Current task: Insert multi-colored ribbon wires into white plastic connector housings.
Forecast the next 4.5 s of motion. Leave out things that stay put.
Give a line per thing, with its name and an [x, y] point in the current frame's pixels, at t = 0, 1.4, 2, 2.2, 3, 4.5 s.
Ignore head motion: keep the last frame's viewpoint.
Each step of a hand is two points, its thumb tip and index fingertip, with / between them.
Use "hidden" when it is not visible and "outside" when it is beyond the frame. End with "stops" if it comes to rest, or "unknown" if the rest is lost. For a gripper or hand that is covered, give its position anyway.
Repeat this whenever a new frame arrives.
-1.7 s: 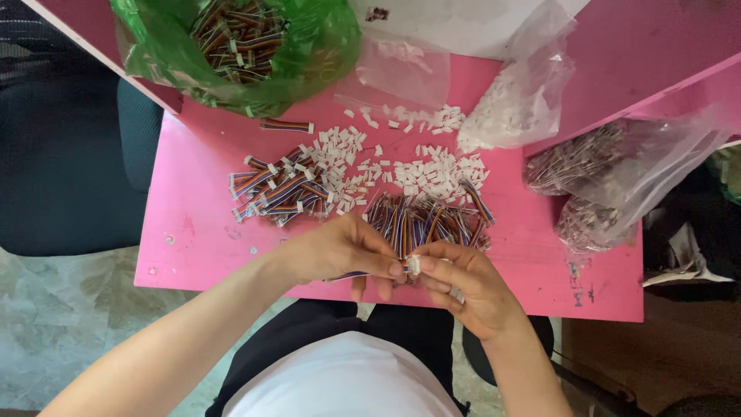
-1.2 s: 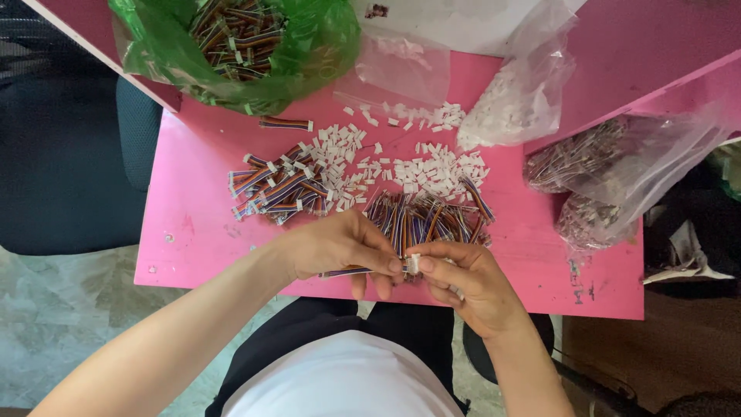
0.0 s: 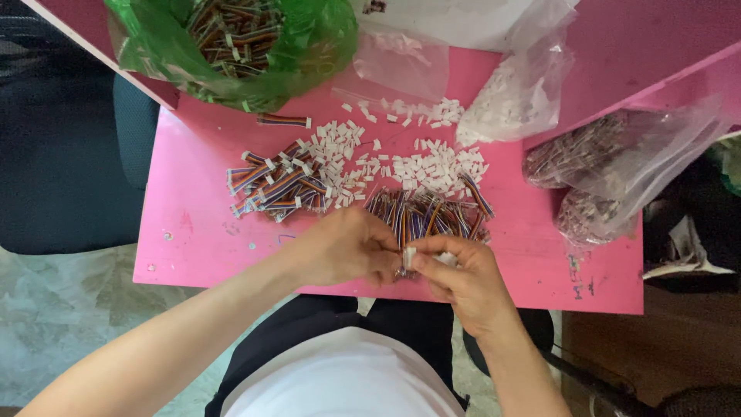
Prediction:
multi-colored ribbon wire: hidden hidden hidden [417, 256] [393, 277] [387, 280]
handful of white connector housings: [447, 259] hidden hidden [447, 267] [454, 275] [441, 281]
left hand: [398, 266]/[394, 272] [315, 206]/[317, 198] [408, 249]/[414, 264] [420, 244]/[428, 250] [418, 252]/[426, 264] [401, 273]/[410, 284]
right hand: [417, 259]/[411, 251] [435, 228]/[429, 245] [420, 259]/[427, 269] [417, 267]/[426, 273] [439, 235]/[420, 239] [426, 257]/[413, 249]

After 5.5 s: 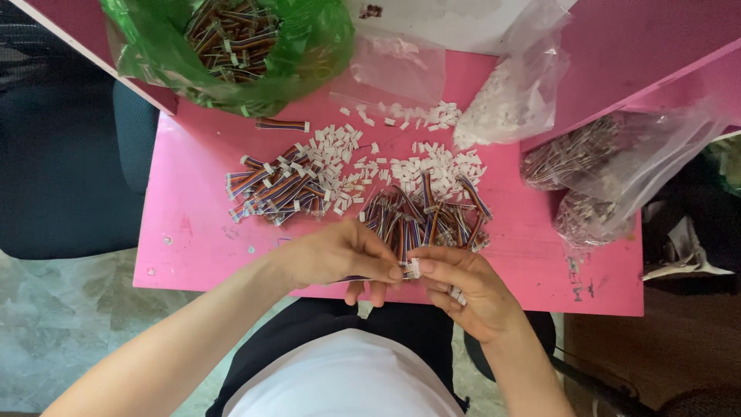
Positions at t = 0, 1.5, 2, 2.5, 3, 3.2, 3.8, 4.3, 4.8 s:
multi-colored ribbon wire: [361, 277] [394, 258] [391, 252] [397, 259] [395, 254] [393, 254] [369, 241] hidden hidden
white connector housing: [413, 268] [405, 258] [404, 254] [408, 258] [406, 254] [404, 256] [384, 241] hidden hidden
handful of white connector housings: [457, 295] [439, 267] [441, 265] [446, 264] [442, 259] [441, 262] hidden hidden hidden
left hand: [395, 273]/[396, 286] [388, 266]/[383, 272] [387, 255]/[386, 264] [388, 255]/[385, 263] [393, 258]/[383, 267] [390, 264]/[389, 266] [366, 252]/[369, 251] [363, 220]/[365, 192] [400, 235]/[399, 234]
right hand: [428, 270]/[414, 259] [403, 267]/[401, 256] [405, 263]/[403, 251] [413, 264]/[408, 251] [409, 262]/[404, 250] [408, 265]/[405, 253] [408, 239]/[398, 243] [428, 209]/[445, 214] [436, 214]/[438, 219]

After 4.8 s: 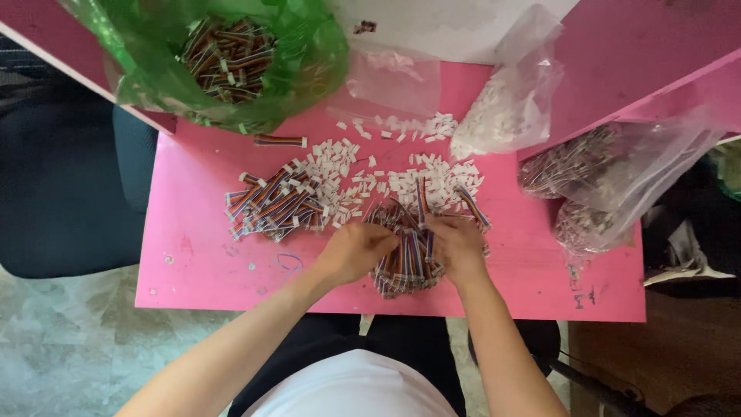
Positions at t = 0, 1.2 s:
left hand: [394, 243]/[393, 241] [464, 260]/[469, 266]
right hand: [430, 221]/[432, 226] [464, 238]/[449, 246]

